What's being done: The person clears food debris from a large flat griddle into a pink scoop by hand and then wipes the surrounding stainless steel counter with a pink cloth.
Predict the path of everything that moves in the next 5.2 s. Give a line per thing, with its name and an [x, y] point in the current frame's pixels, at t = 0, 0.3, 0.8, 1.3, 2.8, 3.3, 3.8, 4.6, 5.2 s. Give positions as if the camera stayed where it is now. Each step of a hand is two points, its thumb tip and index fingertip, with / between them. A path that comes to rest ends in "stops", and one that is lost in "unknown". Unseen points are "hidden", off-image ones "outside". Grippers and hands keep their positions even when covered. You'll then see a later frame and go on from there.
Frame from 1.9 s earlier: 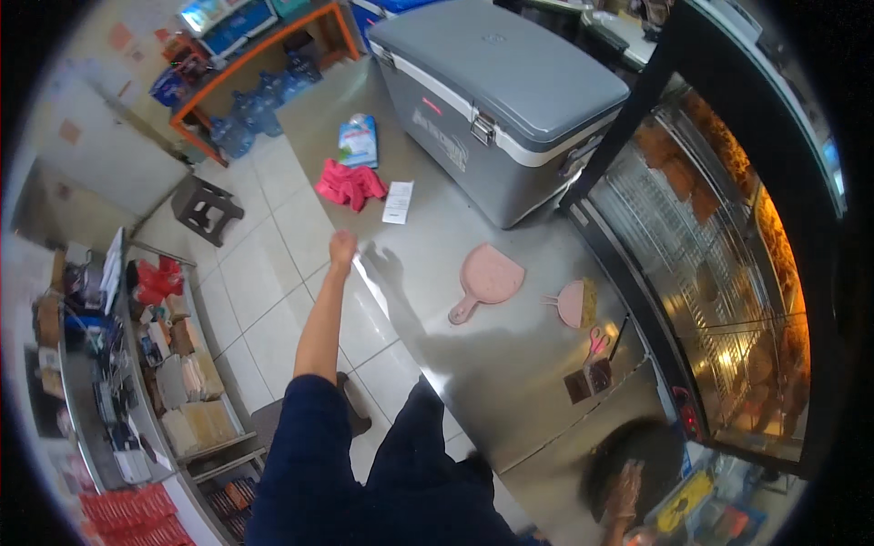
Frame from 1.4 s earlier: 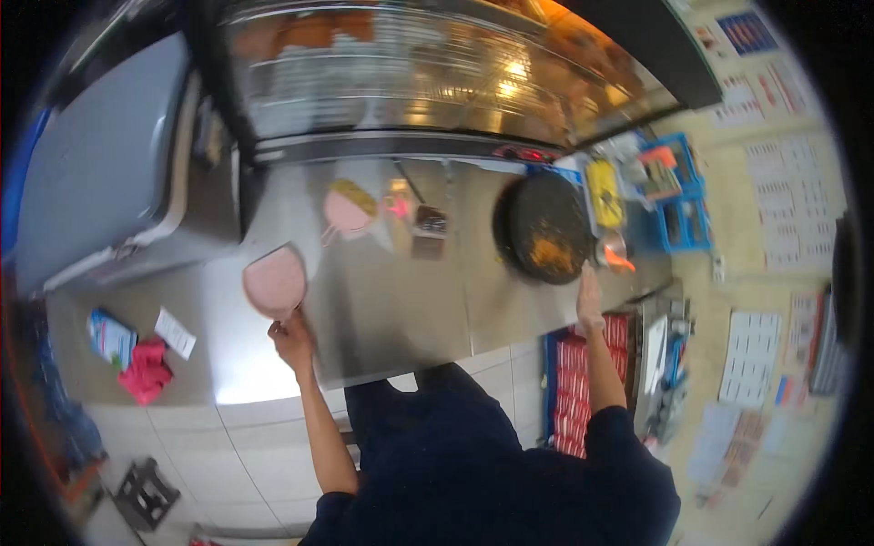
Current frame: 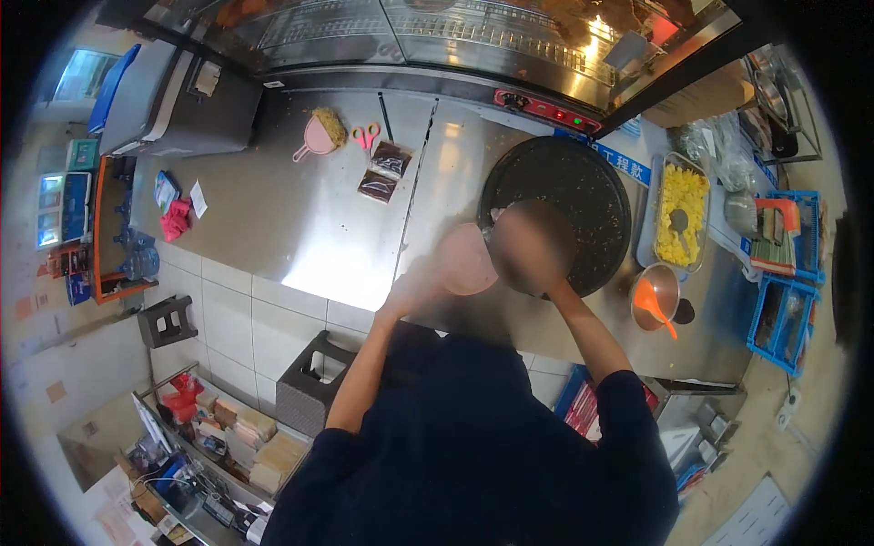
pink dustpan scoop: [463, 262] [469, 259] [463, 266] [468, 261] [472, 262] [463, 256] [334, 263] [416, 263] [449, 257]
small pink hand brush: [322, 132] [322, 132] [322, 132] [322, 132] [322, 132] [322, 132] [334, 128] [589, 213] [601, 175]
left hand: [448, 284]/[434, 273] [456, 280]/[443, 270] [451, 286]/[443, 273] [453, 284]/[443, 276] [451, 286]/[442, 283] [437, 283]/[431, 278] [310, 290]/[311, 291] [381, 282]/[379, 274] [426, 282]/[419, 276]
right hand: [505, 241]/[501, 221] [503, 245]/[499, 231] [479, 261]/[469, 243] [523, 251]/[511, 230] [549, 274]/[557, 265] [452, 265]/[449, 254] [312, 155]/[309, 148] [582, 221]/[587, 205] [600, 174]/[608, 157]

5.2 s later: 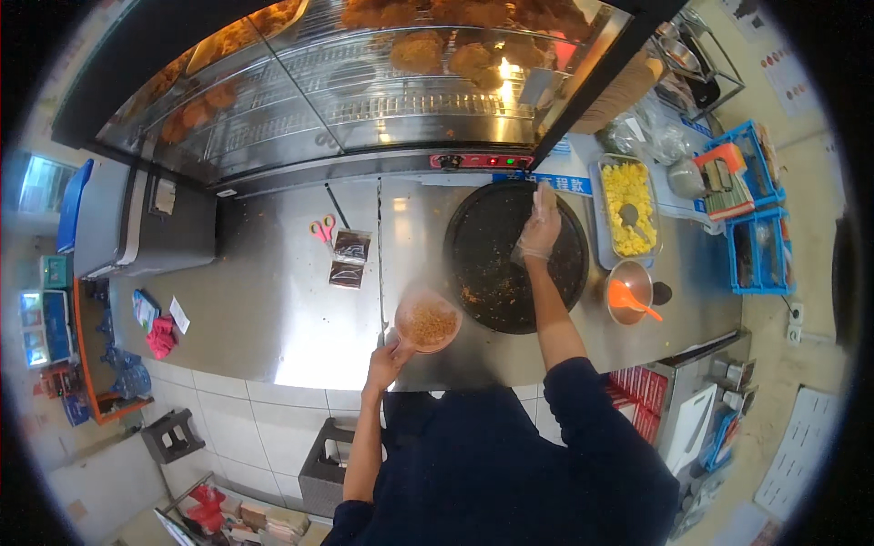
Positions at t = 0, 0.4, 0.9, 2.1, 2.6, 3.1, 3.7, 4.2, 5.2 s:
pink dustpan scoop: [426, 321] [431, 319] [443, 327] [459, 337] [460, 343] [475, 353] [448, 330] [445, 328] [429, 321]
small pink hand brush: [541, 202] [464, 232] [495, 276] [473, 205] [510, 279] [553, 283] [494, 273] [467, 297] [475, 318]
left hand: [412, 350]/[404, 346] [415, 345]/[406, 342] [429, 351]/[420, 350] [445, 366]/[438, 366] [449, 369]/[442, 372] [462, 379]/[452, 380] [436, 360]/[429, 362] [426, 357]/[421, 358] [416, 351]/[411, 353]
right hand: [540, 202]/[542, 184] [471, 244]/[461, 227] [521, 285]/[500, 273] [483, 218]/[469, 205] [529, 288]/[515, 282] [563, 296]/[546, 277] [519, 289]/[518, 282] [484, 311]/[462, 289] [493, 313]/[472, 302]

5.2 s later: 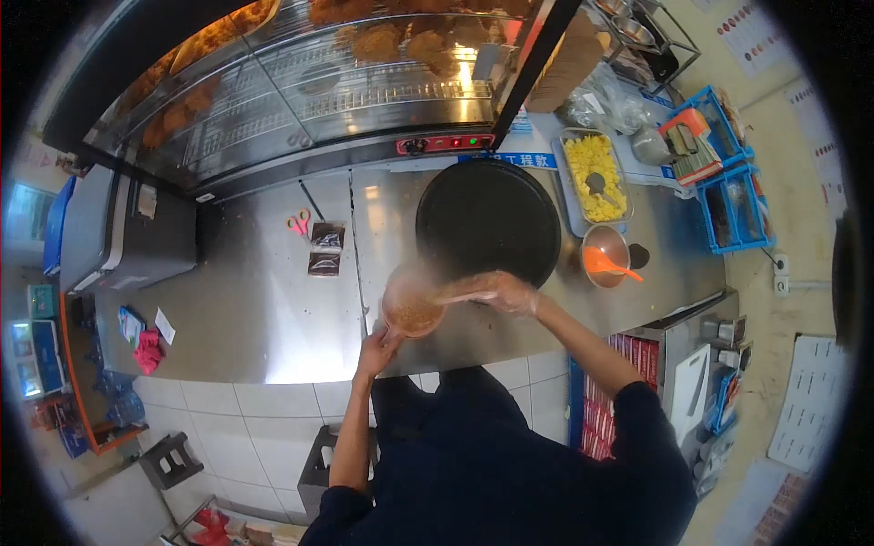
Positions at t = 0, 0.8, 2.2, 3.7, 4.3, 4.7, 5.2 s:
pink dustpan scoop: [412, 304] [449, 327] [412, 311] [436, 318] [447, 325] [436, 319] [414, 311]
small pink hand brush: [457, 291] [489, 287] [486, 162] [456, 210] [512, 188] [485, 283] [516, 173]
left hand: [402, 334]/[398, 338] [437, 351]/[433, 352] [402, 341]/[397, 345] [428, 348]/[422, 354] [436, 355]/[430, 356] [429, 350]/[424, 349] [408, 343]/[404, 343]
right hand: [474, 283]/[453, 275] [495, 304]/[486, 278] [481, 182]/[480, 171] [474, 225]/[469, 217] [533, 209]/[520, 192] [496, 295]/[487, 278] [508, 181]/[504, 165]

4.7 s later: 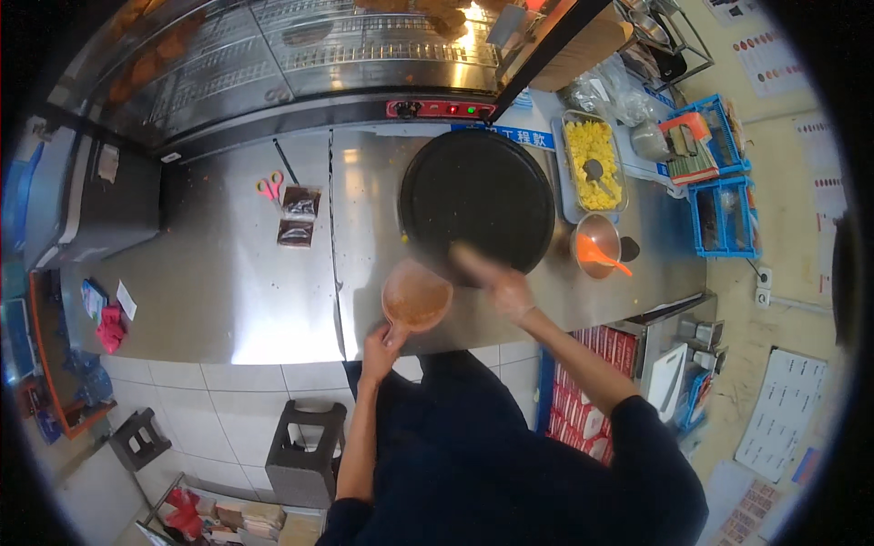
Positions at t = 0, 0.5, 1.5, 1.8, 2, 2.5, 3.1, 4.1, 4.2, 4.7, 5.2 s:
pink dustpan scoop: [415, 298] [385, 293] [400, 296] [416, 302] [414, 297] [391, 302] [434, 312] [359, 294] [343, 300] [360, 277] [322, 283]
small pink hand brush: [471, 262] [514, 148] [444, 219] [423, 285] [519, 162] [412, 208] [515, 158] [521, 149] [463, 134] [431, 214] [432, 158]
left hand: [407, 331]/[400, 330] [385, 324]/[380, 323] [391, 328]/[386, 328] [401, 327]/[395, 327] [400, 329]/[394, 331] [386, 333]/[383, 341] [415, 341]/[408, 343] [356, 329]/[353, 340] [347, 330]/[345, 339] [356, 306]/[352, 304] [330, 318]/[327, 323]
right hand: [482, 276]/[474, 257] [504, 156]/[502, 137] [459, 235]/[443, 212] [446, 290]/[423, 277] [521, 187]/[510, 168] [435, 227]/[418, 211] [537, 178]/[519, 162] [509, 154]/[509, 132] [471, 148]/[461, 121] [457, 227]/[448, 214] [453, 180]/[437, 161]

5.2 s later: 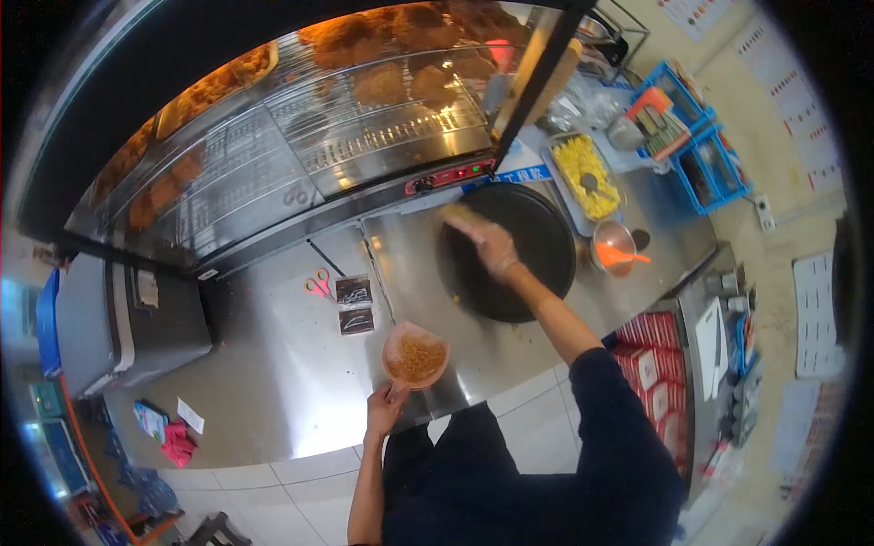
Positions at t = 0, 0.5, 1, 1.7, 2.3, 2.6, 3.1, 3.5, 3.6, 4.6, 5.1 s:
pink dustpan scoop: [414, 356] [446, 359] [447, 357] [341, 367] stops
small pink hand brush: [463, 222] [503, 248] [521, 300] [525, 272] [525, 272] [525, 272] [525, 272] [525, 272] [525, 272] [524, 264] [545, 270]
steel bowl with orange rice paddle: [613, 248] [613, 248] [613, 248] [613, 248] [619, 250] [569, 229] [536, 270] [444, 364] [416, 374] [396, 382] [396, 382]
small black cup: [640, 239] [640, 239] [640, 239] [640, 239] [640, 239] [640, 239] [640, 239] [644, 240] [636, 237] [534, 201] [534, 199]
left hand: [412, 386]/[408, 391] [435, 387]/[429, 392] [438, 386]/[432, 385] [348, 395]/[352, 401] [456, 343]/[436, 331] [519, 335]/[504, 321] [508, 338]/[480, 334] [432, 396]/[429, 386] [408, 401]/[405, 393] [546, 272]/[541, 267] [546, 270]/[541, 266]
right hand: [486, 236]/[468, 223] [527, 265]/[512, 252] [537, 309]/[519, 295] [537, 283]/[529, 293] [615, 272]/[609, 270] [571, 241]/[560, 240] [546, 274]/[534, 266] [634, 243]/[643, 226] [633, 242]/[638, 224] [522, 211]/[521, 189] [523, 200]/[521, 176]

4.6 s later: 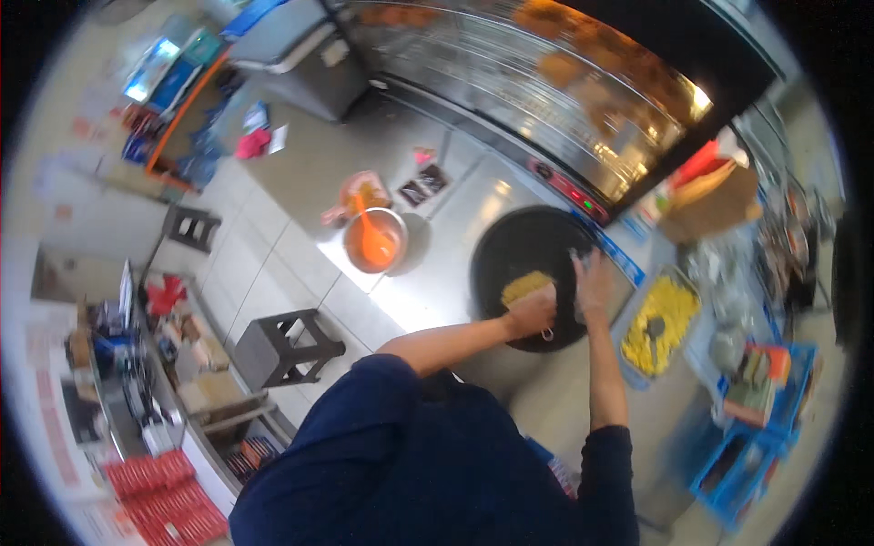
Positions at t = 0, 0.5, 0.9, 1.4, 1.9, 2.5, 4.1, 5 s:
small pink hand brush: [531, 293] [522, 296] [326, 196] [349, 197] stops
large round black griddle tray: [538, 278] [538, 278] [538, 278] [533, 278] [529, 273] [560, 358] [664, 447] [664, 447]
small black cup: [582, 255] [583, 253] [573, 266] [562, 279] [562, 279] [596, 372] [686, 451] hidden
left hand: [538, 318]/[540, 312] [520, 294]/[522, 289] [313, 201]/[316, 198] [324, 209]/[326, 193] [495, 218]/[492, 209] [520, 316]/[523, 298] [449, 464]/[446, 452] [306, 361]/[310, 356]
right hand: [569, 255]/[589, 244] [580, 252]/[600, 237] [586, 256]/[607, 246] [591, 309]/[594, 315] [583, 306]/[585, 313] [601, 387]/[605, 392] [607, 385]/[599, 367] [432, 330]/[434, 325]

